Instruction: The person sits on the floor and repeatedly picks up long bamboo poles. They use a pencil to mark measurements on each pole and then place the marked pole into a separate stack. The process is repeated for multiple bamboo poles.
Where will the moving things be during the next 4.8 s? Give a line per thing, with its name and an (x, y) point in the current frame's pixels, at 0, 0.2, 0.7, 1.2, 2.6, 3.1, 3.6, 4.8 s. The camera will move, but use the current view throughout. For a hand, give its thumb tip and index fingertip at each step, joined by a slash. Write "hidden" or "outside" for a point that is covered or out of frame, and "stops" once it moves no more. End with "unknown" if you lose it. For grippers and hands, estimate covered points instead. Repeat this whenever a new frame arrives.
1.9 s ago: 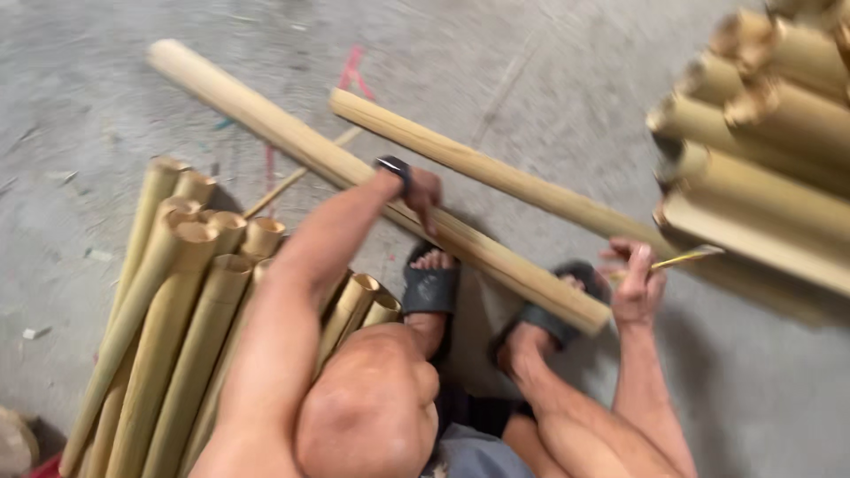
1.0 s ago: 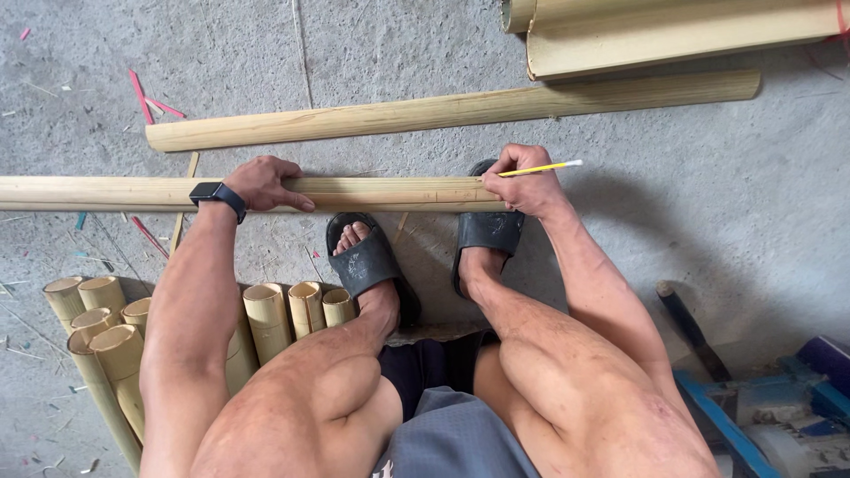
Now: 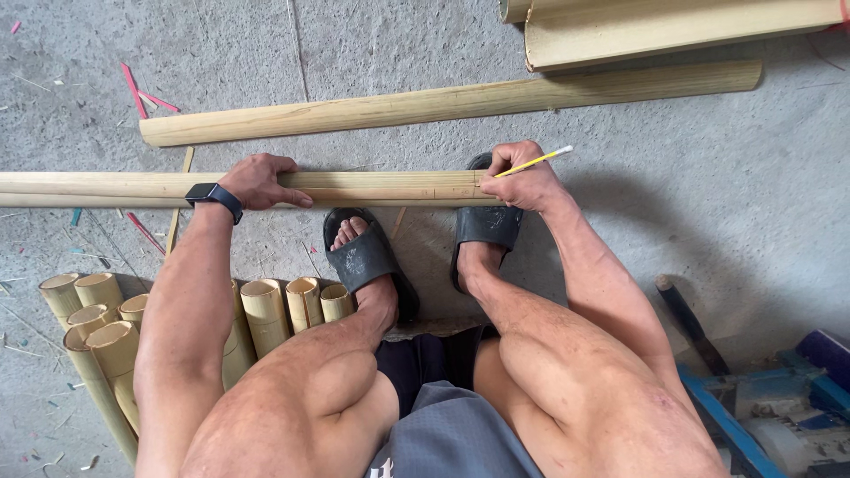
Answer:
yellow pencil: (529, 165) (556, 171) (531, 170) (527, 168) (580, 153) (547, 162) (532, 166) (568, 141)
thin bamboo measuring stick: (173, 191) (173, 188) (208, 163) (208, 163) (208, 163) (208, 163) (208, 163) (401, 155)
round bamboo pole: (173, 189) (172, 196) (188, 190) (193, 190) (173, 194) outside outside outside
left hand: (310, 206)/(298, 178) (307, 199)/(301, 167) (402, 217)/(398, 177) (393, 209)/(399, 177) (371, 205)/(386, 154) (140, 297)/(73, 260) (200, 407)/(106, 437) (153, 178)/(115, 165)
right hand: (485, 184)/(497, 184) (499, 172)/(509, 175) (485, 179)/(494, 180) (480, 182)/(494, 183) (530, 132)/(532, 138) (492, 150)/(499, 153) (481, 161)/(488, 162) (555, 162)/(557, 138)

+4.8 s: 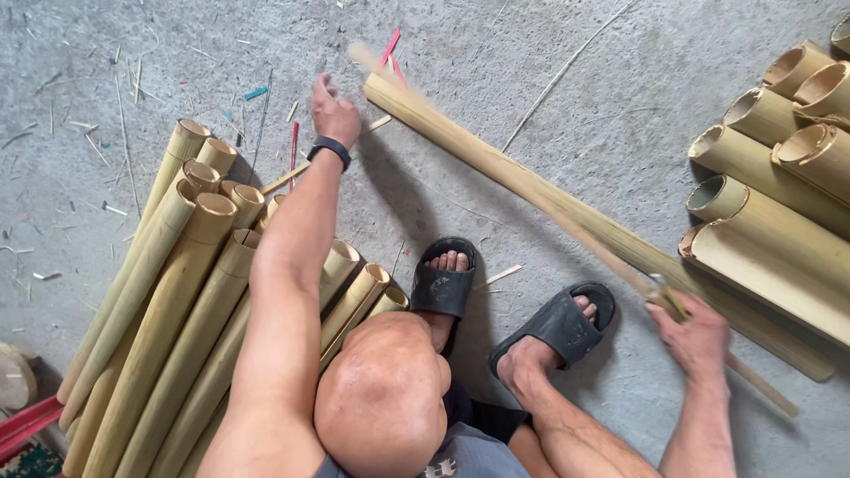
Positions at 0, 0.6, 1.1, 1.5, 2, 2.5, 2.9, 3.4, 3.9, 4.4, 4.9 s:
yellow pencil: (671, 299) (752, 318) (750, 324) (642, 258) (600, 268) (632, 273) (641, 278) (631, 275) (663, 276) (598, 252) (683, 290)
thin bamboo measuring stick: (571, 223) (797, 139) (835, 142) (589, 160) (515, 176) (568, 237) (557, 244) (557, 240) (561, 244) (493, 201) (374, 117)
narrow split bamboo slat: (584, 219) (585, 237) (614, 67) (506, 157) (532, 216) (551, 236) (538, 236) (544, 246) (548, 248) (482, 207) (383, 125)
left hand: (341, 99)/(325, 70) (514, 205)/(514, 202) (569, 122)/(575, 109) (585, 253)/(580, 240) (548, 245)/(547, 234) (493, 212)/(493, 218) (332, 134)/(318, 119) (341, 129)/(327, 123) (343, 131)/(328, 126) (562, 245)/(551, 218) (465, 188)/(451, 181)
right hand: (650, 307)/(661, 291) (708, 302)/(726, 293) (708, 293)/(730, 282) (627, 262)/(639, 246) (591, 288)/(600, 266) (627, 287)/(638, 269) (629, 291)/(641, 274) (629, 286)/(635, 268) (654, 286)/(668, 282) (590, 261)/(604, 263) (668, 265)/(630, 276)

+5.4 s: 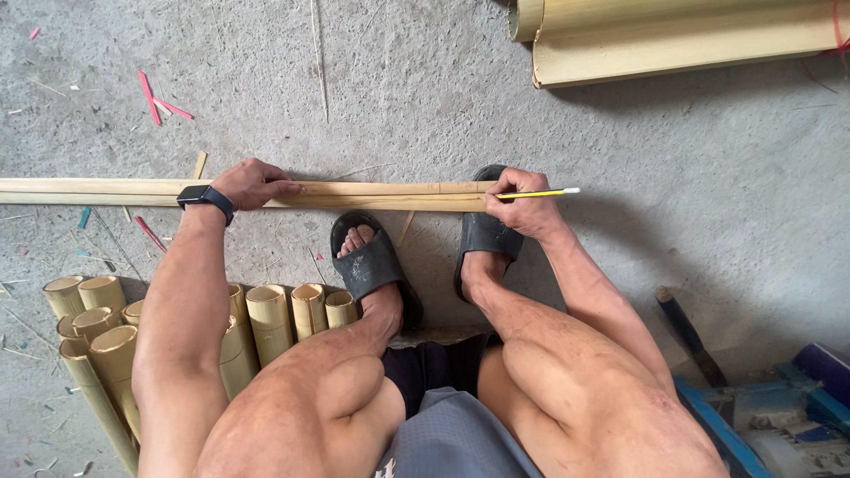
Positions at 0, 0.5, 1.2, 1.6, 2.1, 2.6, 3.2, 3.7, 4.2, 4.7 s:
yellow pencil: (534, 194) (531, 193) (534, 187) (539, 192) (533, 193) (531, 193) (526, 195) (522, 203) (553, 193) (526, 197)
thin bamboo measuring stick: (173, 187) (177, 186) (209, 165) (218, 167) stops
narrow split bamboo slat: (173, 198) (177, 198) (201, 194) (202, 197) (202, 195) (202, 195) (202, 193) (201, 192) (88, 264) outside
left hand: (296, 188)/(288, 184) (296, 186)/(292, 183) (379, 188)/(380, 182) (403, 222)/(409, 188) (404, 219)/(409, 187) (404, 218)/(409, 187) (403, 218)/(411, 185) (403, 218)/(418, 179) (269, 206)/(277, 165) (138, 416)/(78, 401)
right hand: (484, 196)/(495, 197) (484, 191)/(493, 194) (487, 190)/(495, 191) (485, 196)/(493, 194) (483, 196)/(490, 196) (481, 194)/(491, 198) (483, 207)/(491, 208) (482, 215)/(488, 214) (493, 181)/(497, 182) (475, 190)/(479, 192)

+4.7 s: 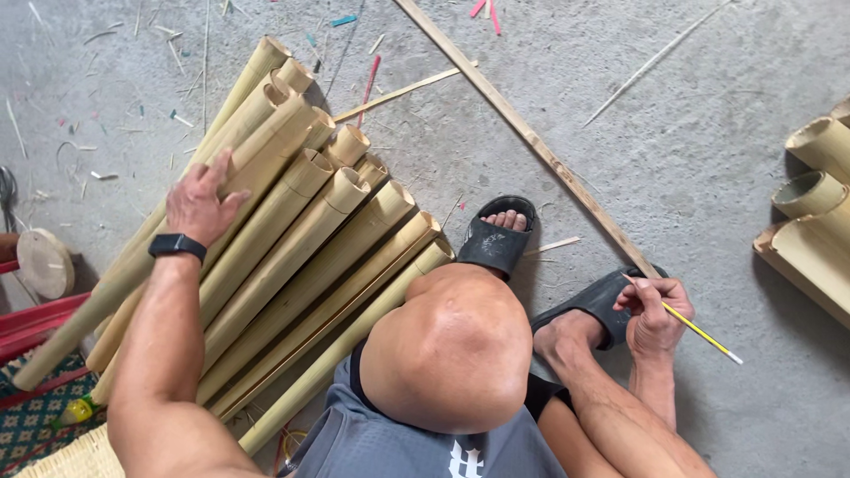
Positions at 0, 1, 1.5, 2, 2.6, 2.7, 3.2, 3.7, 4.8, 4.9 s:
yellow pencil: (684, 320) (710, 348) (739, 358) (828, 309) (679, 322) (656, 322) (602, 198) (664, 299) (718, 353) (715, 353)
thin bamboo measuring stick: (498, 104) (498, 104) (498, 104) (498, 104) (498, 104) (498, 104) (498, 104) (563, 166) (562, 208) (562, 207)
pale round bamboo pole: (823, 199) outside outside (691, 219) (578, 240) (571, 226) (554, 225) (550, 216) stops
left hand: (249, 197)/(231, 147) (837, 261)/outside (623, 177)/(654, 149) (361, 112)/(392, 73) (547, 245)/(579, 216) (538, 232)/(581, 206) (524, 238)/(576, 199) (527, 192)/(541, 167) (400, 10)/outside (400, 13)/outside
right hand: (644, 280)/(645, 283) (705, 323)/(669, 315) (741, 337)/(696, 323) (782, 279)/(759, 276) (650, 322)/(622, 332) (647, 329)/(622, 344) (596, 229)/(616, 215) (695, 330)/(690, 317) (699, 366)/(724, 356) (697, 369)/(720, 358)

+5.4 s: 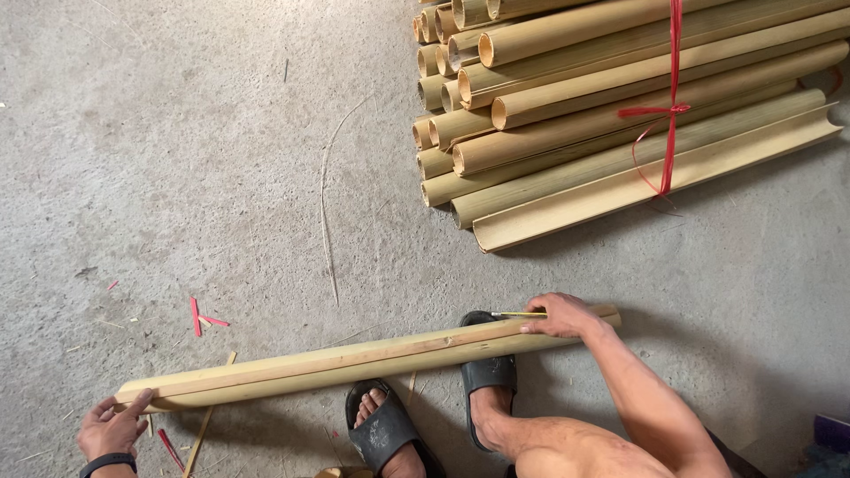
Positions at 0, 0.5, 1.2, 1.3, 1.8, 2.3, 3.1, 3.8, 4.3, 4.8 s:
yellow pencil: (521, 315) (513, 311) (513, 315) (513, 316) (426, 323) (500, 285) (489, 318) stops
thin bamboo measuring stick: (372, 355) (372, 365) (368, 368) (367, 368) (305, 367) (248, 369) (244, 373) (251, 332) (271, 322) (271, 322)
pale round bamboo pole: (372, 362) (372, 370) (368, 363) (367, 362) (308, 357) (253, 361) (248, 363) (245, 363) (253, 361) (254, 363)
left hand: (150, 388)/(116, 398) (145, 397)/(112, 407) (149, 400)/(119, 411) (151, 395)/(102, 411) (400, 353)/(398, 315) (345, 371)/(352, 335) (344, 369)/(353, 336) (360, 325)/(362, 316) (414, 368)/(413, 331) (412, 368)/(414, 335)
right hand: (522, 333)/(528, 312) (522, 343)/(530, 323) (519, 343)/(535, 327) (517, 344)/(531, 323) (432, 351)/(448, 329) (474, 290)/(466, 311) (456, 328)/(464, 328) stops

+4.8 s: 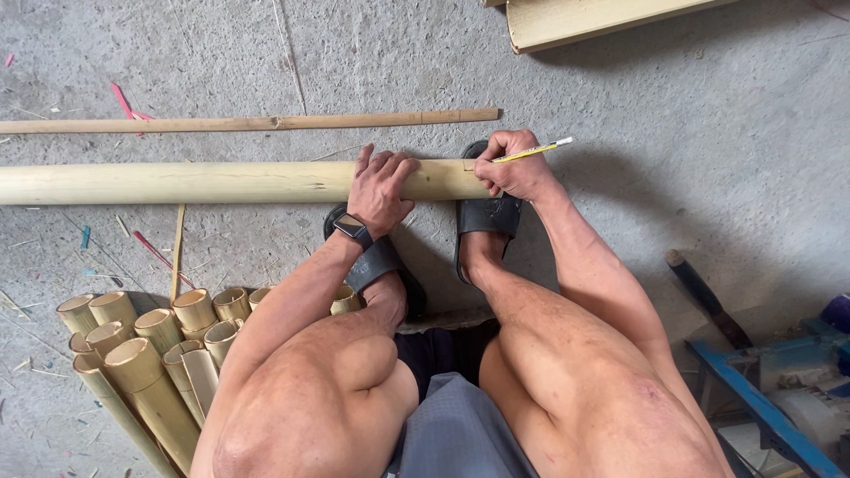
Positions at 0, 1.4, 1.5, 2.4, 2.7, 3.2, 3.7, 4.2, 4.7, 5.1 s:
yellow pencil: (526, 153) (534, 166) (539, 162) (527, 154) (528, 156) (556, 168) (510, 179) (501, 177) (668, 34) (608, 45)
pale round bamboo pole: (199, 183) (200, 180) (201, 180) (207, 181) (205, 178) (163, 197) (17, 431) outside (100, 422) hidden
wide half-split bamboo piece: (618, 16) (618, 16) (618, 16) (618, 16) (618, 16) (618, 16) (618, 16) (618, 16) (618, 16) outside
left hand: (409, 202)/(416, 163) (406, 199)/(408, 153) (406, 201)/(405, 151) (406, 189)/(408, 158) (406, 187)/(408, 157) (373, 185)/(372, 155) (134, 312)/(79, 291) (206, 439)/(131, 441) (260, 229)/(222, 171) (487, 148)/(512, 68)
right hand: (477, 167)/(488, 167) (482, 173)/(491, 174) (483, 167)/(494, 169) (477, 159)/(488, 162) (479, 172)/(488, 172) (500, 149)/(503, 153) (456, 169)/(463, 171) (447, 171)/(454, 174) (618, 32)/(603, 57) (565, 64)/(553, 85)

